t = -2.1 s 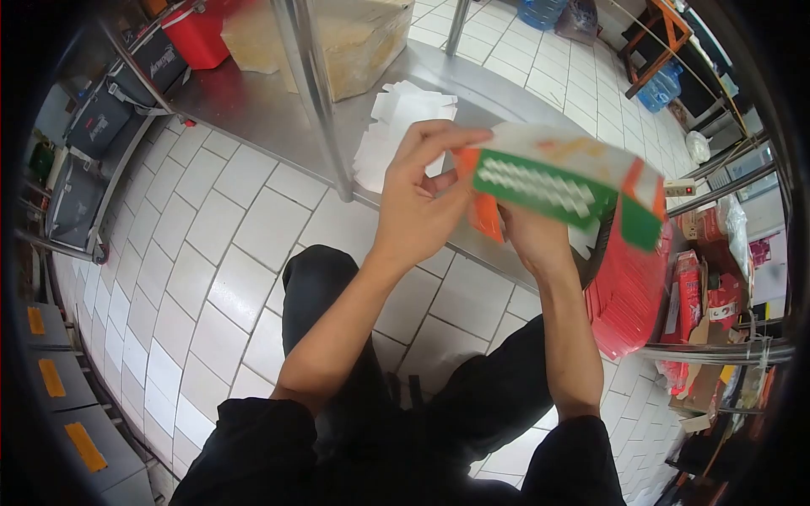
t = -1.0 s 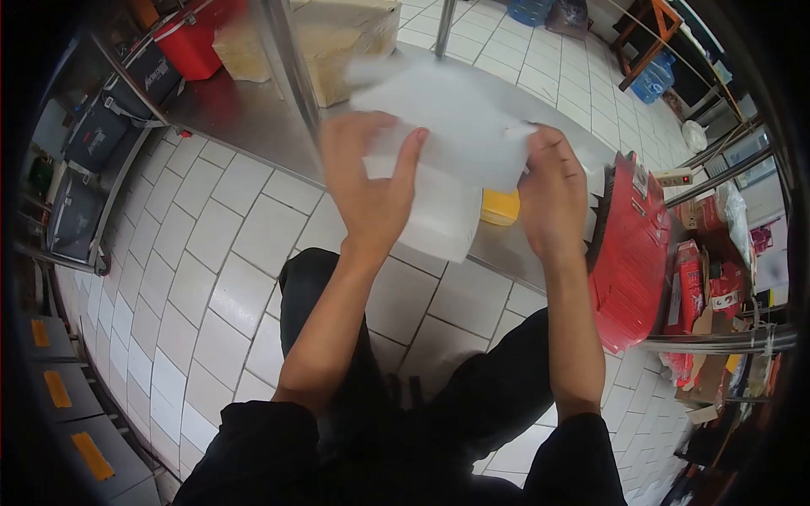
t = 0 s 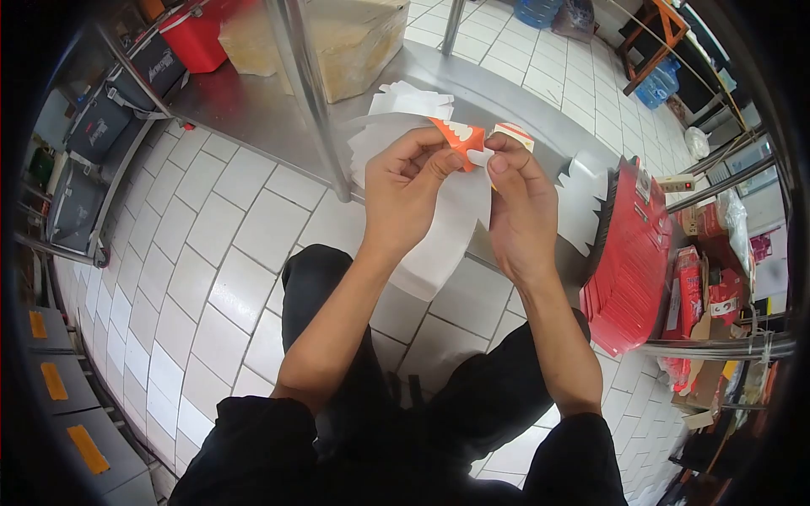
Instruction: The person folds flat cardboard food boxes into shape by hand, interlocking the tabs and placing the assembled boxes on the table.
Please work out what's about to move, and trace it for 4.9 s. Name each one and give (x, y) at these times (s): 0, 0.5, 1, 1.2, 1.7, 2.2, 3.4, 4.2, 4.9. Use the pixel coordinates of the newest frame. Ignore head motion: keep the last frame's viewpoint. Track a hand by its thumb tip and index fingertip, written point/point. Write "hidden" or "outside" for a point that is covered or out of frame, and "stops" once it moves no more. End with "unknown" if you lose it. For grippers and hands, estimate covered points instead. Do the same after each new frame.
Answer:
printed cardboard food box: (453, 202) (457, 152) (501, 218) (504, 220) (490, 206) (481, 199) (476, 195) (528, 223) (543, 140)
left hand: (464, 152)/(461, 139) (447, 134)/(448, 129) (455, 143)/(447, 123) (461, 147)/(453, 141) (469, 151)/(462, 155) (463, 154)/(454, 165) (455, 145)/(461, 139) (474, 190)/(480, 141) (357, 110)/(367, 90)
right hand: (495, 158)/(488, 164) (465, 186)/(455, 154) (570, 136)/(551, 161) (567, 133)/(552, 164) (517, 145)/(523, 132) (482, 163)/(480, 154) (465, 177)/(456, 178) (517, 159)/(509, 142) (596, 145)/(554, 120)

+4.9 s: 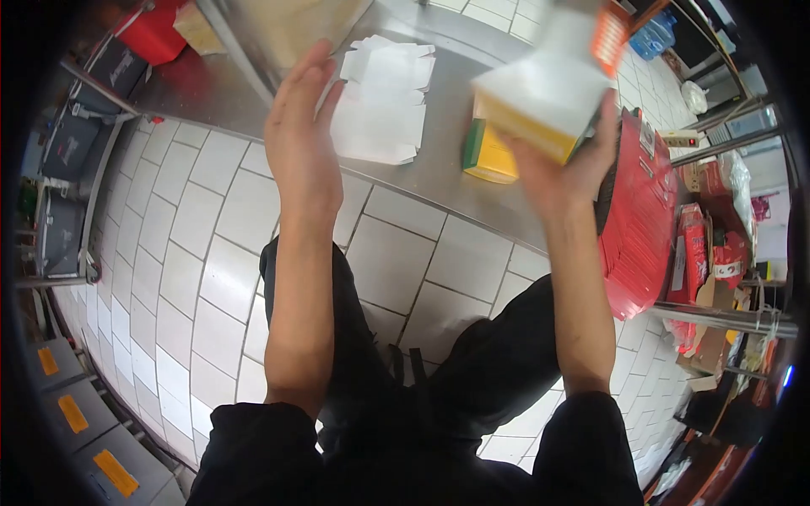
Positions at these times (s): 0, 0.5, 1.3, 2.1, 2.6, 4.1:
printed cardboard food box: (551, 89) (461, 118) (452, 125) (313, 163) stops
printed cardboard food box: (382, 101) (382, 101) (382, 101) (362, 94) (361, 63) (518, 159)
left hand: (307, 70)/(321, 45) (326, 81)/(350, 65) (341, 90)/(363, 84) (292, 92)/(308, 81) (341, 85)/(328, 72) (445, 111)/(442, 112)
right hand: (613, 98)/(559, 65) (464, 144)/(512, 129) (468, 131)/(481, 106) (361, 138)/(367, 130) (401, 56)/(401, 50) (489, 124)/(493, 117)

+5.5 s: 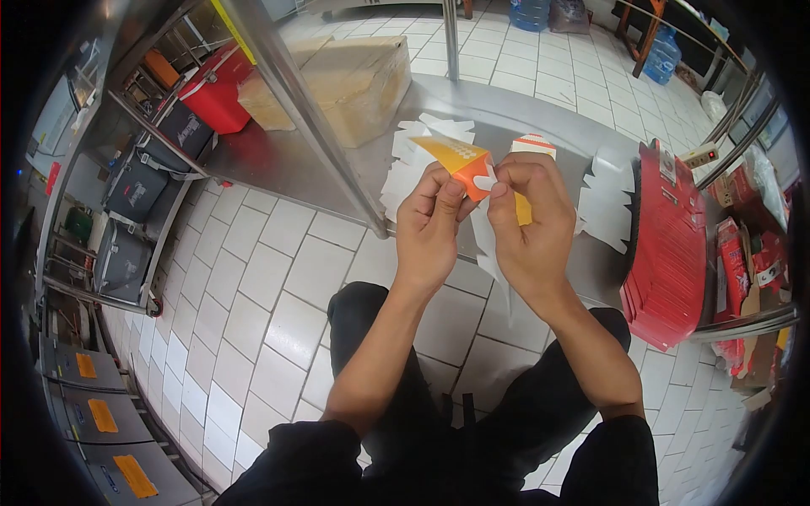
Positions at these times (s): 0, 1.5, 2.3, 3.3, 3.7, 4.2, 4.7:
printed cardboard food box: (471, 196) (482, 143) (502, 182) (440, 137) (429, 162) (412, 198) (391, 217)
left hand: (455, 176)/(473, 180) (468, 189)/(443, 178) (503, 220)/(491, 199) (402, 155)/(417, 134) (416, 170)/(433, 153) (455, 184)/(456, 160) (435, 199)/(428, 177)
right hand: (495, 187)/(504, 182) (522, 155)/(502, 149) (499, 188)/(499, 174) (533, 154)/(519, 145) (479, 199)/(488, 177) (503, 170)/(499, 177) (479, 184)/(481, 188)

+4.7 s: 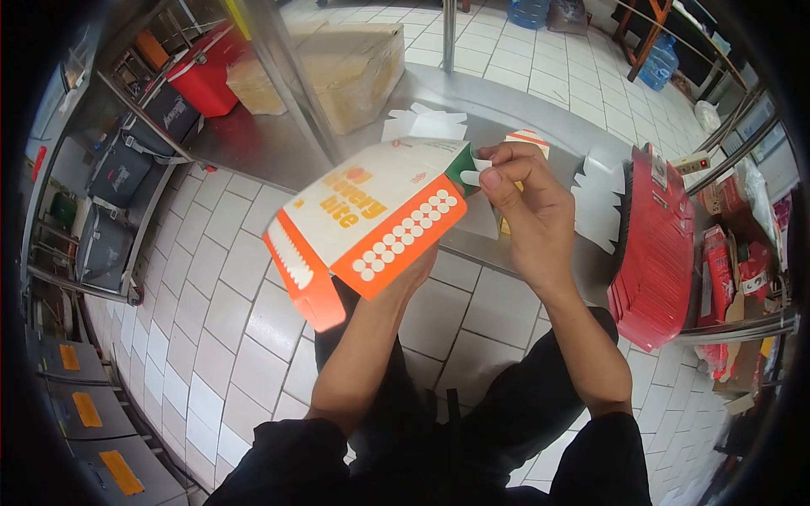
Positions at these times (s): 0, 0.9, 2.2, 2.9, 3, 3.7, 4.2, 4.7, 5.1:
printed cardboard food box: (386, 209) (457, 157) (525, 185) (524, 178) (549, 190) (554, 203) (550, 180) (565, 195) (568, 187)
left hand: (432, 191)/(425, 167) (392, 152)/(406, 140) (432, 162)/(444, 164) (445, 172)/(450, 181) (448, 175)/(453, 182) (443, 184)/(446, 171) (453, 173)/(449, 162) (457, 171)/(469, 169) (468, 184)/(464, 182)
right hand: (482, 179)/(484, 182) (528, 154)/(502, 137) (492, 178)/(487, 178) (500, 184)/(499, 174) (502, 194)/(500, 183) (489, 248)/(491, 212) (522, 195)/(516, 181) (516, 207)/(516, 200) (520, 206)/(517, 203)

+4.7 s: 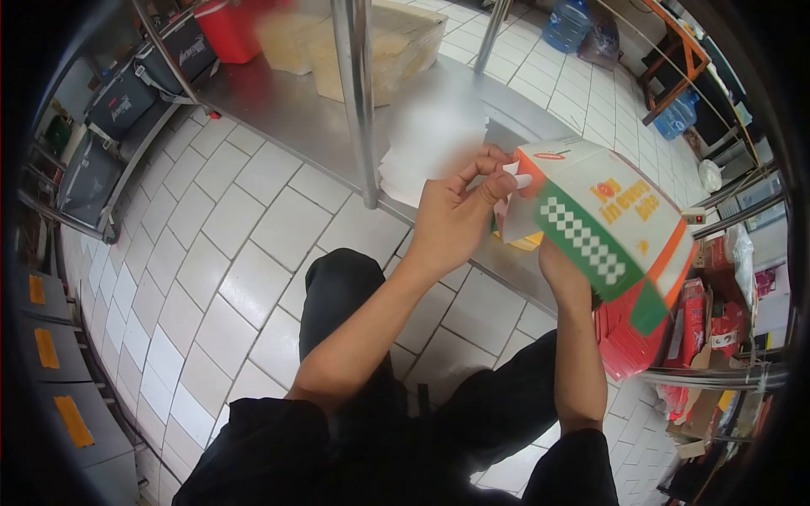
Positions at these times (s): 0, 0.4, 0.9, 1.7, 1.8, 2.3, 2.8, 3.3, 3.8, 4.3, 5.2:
printed cardboard food box: (595, 221) (597, 215) (589, 214) (600, 225) (588, 220) (540, 194) (524, 162) (504, 156) (516, 204) (498, 224) (499, 159)
left hand: (511, 175)/(518, 175) (517, 190)/(511, 187) (524, 219)/(499, 159) (530, 201)/(554, 172) (519, 192)/(537, 156) (505, 172)/(504, 155) (508, 176)/(499, 160) (459, 146)/(419, 121) (490, 160)/(504, 164) (506, 177)/(508, 167) (492, 161)/(498, 158)
right hand: (542, 221)/(541, 214) (544, 221)/(540, 217) (542, 222)/(540, 221) (528, 208)/(529, 191) (541, 208)/(528, 199) (569, 177)/(573, 154) (636, 167)/(640, 154) (613, 170)/(585, 147) (554, 193)/(554, 196) (535, 202)/(536, 208) (503, 211)/(502, 180)

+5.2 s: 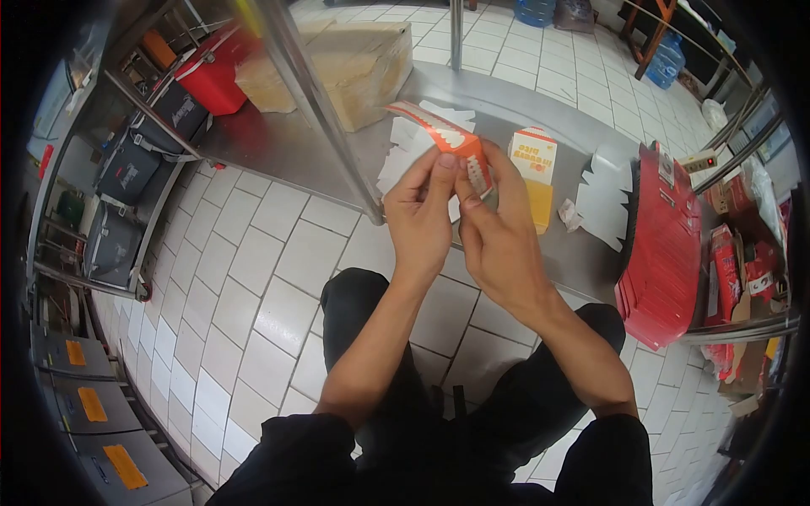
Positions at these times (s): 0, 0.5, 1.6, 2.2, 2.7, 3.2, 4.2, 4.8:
printed cardboard food box: (453, 152) (511, 223) (487, 201) (489, 209) (500, 191) (466, 202) (480, 218) (544, 144)
left hand: (446, 155)/(455, 151) (480, 184)/(475, 169) (459, 166)/(455, 171) (459, 172)/(451, 184) (485, 183)/(468, 192) (461, 166)/(441, 133) (472, 186)/(475, 161) (400, 140)/(394, 118)
right hand: (471, 201)/(460, 170) (557, 135)/(550, 151) (517, 152)/(513, 140) (486, 183)/(492, 178) (499, 175)/(492, 157) (468, 194)/(456, 187) (536, 149)/(504, 152) (566, 136)/(546, 127)

